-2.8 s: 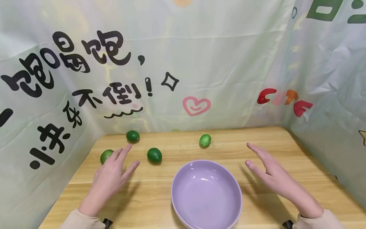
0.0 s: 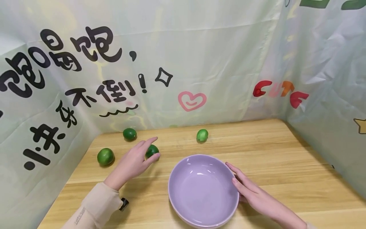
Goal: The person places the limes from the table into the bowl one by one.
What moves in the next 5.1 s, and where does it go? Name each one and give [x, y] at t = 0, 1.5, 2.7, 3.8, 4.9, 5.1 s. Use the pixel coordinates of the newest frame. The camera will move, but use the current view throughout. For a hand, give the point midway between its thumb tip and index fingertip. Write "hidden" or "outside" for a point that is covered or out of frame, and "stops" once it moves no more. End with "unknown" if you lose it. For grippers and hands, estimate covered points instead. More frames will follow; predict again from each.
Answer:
left hand: [161, 146] [183, 134] [198, 132] [210, 137] [206, 140] [205, 140]

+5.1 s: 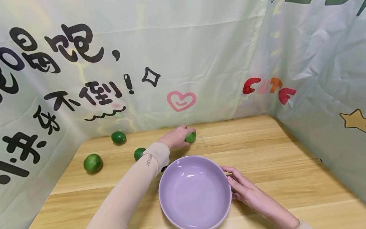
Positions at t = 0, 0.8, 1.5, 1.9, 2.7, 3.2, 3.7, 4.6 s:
bright green lime: [190, 137] [184, 141] [179, 145] [175, 146] [169, 145] [165, 146] [159, 149] [157, 149]
left hand: [196, 140] [189, 143] [186, 146] [182, 147] [176, 146] [172, 146] [166, 149] [164, 150]

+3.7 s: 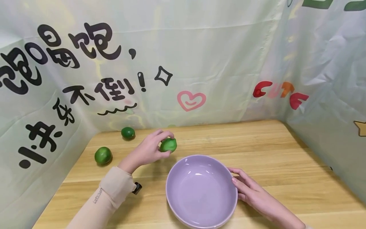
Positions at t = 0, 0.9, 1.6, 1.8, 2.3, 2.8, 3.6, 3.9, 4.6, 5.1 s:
bright green lime: [168, 146] [167, 145] [174, 152] [176, 154] [183, 160] [189, 161] [194, 169] [196, 174] [196, 183] [195, 188]
left hand: [175, 147] [173, 147] [180, 154] [182, 156] [190, 162] [196, 164] [202, 172] [203, 178] [203, 188] [201, 192]

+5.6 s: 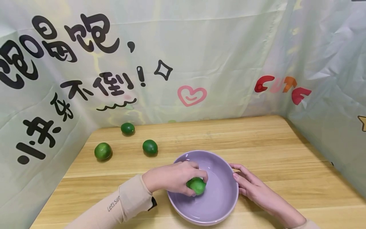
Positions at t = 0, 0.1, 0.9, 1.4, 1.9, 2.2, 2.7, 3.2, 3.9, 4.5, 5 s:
left hand: [202, 191] [202, 192] [202, 192] [201, 189] [200, 183] [198, 176] [191, 159] [175, 144] [163, 141] [159, 144] [160, 147]

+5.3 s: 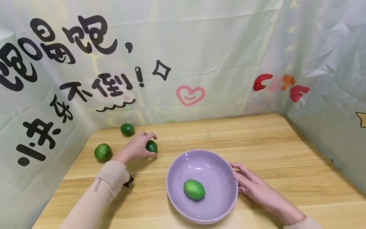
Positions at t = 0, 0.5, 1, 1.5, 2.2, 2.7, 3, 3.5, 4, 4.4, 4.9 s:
dark green lime: [150, 147] [151, 147] [151, 147] [151, 147] [152, 148] [152, 148] [152, 148] [153, 147] [153, 146] [155, 144] [157, 143]

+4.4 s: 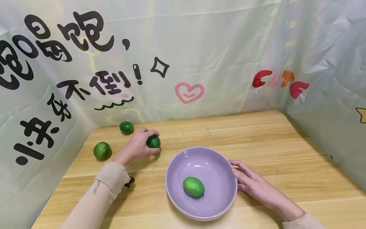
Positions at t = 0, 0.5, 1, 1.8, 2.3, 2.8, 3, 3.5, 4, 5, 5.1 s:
dark green lime: [153, 142] [156, 141] [159, 139] [164, 139] [168, 140] [173, 142] [174, 143] [177, 145] [182, 149] [191, 160] [191, 161]
left hand: [162, 143] [165, 142] [169, 142] [174, 141] [178, 143] [182, 145] [184, 146] [186, 149] [191, 153] [200, 165] [201, 165]

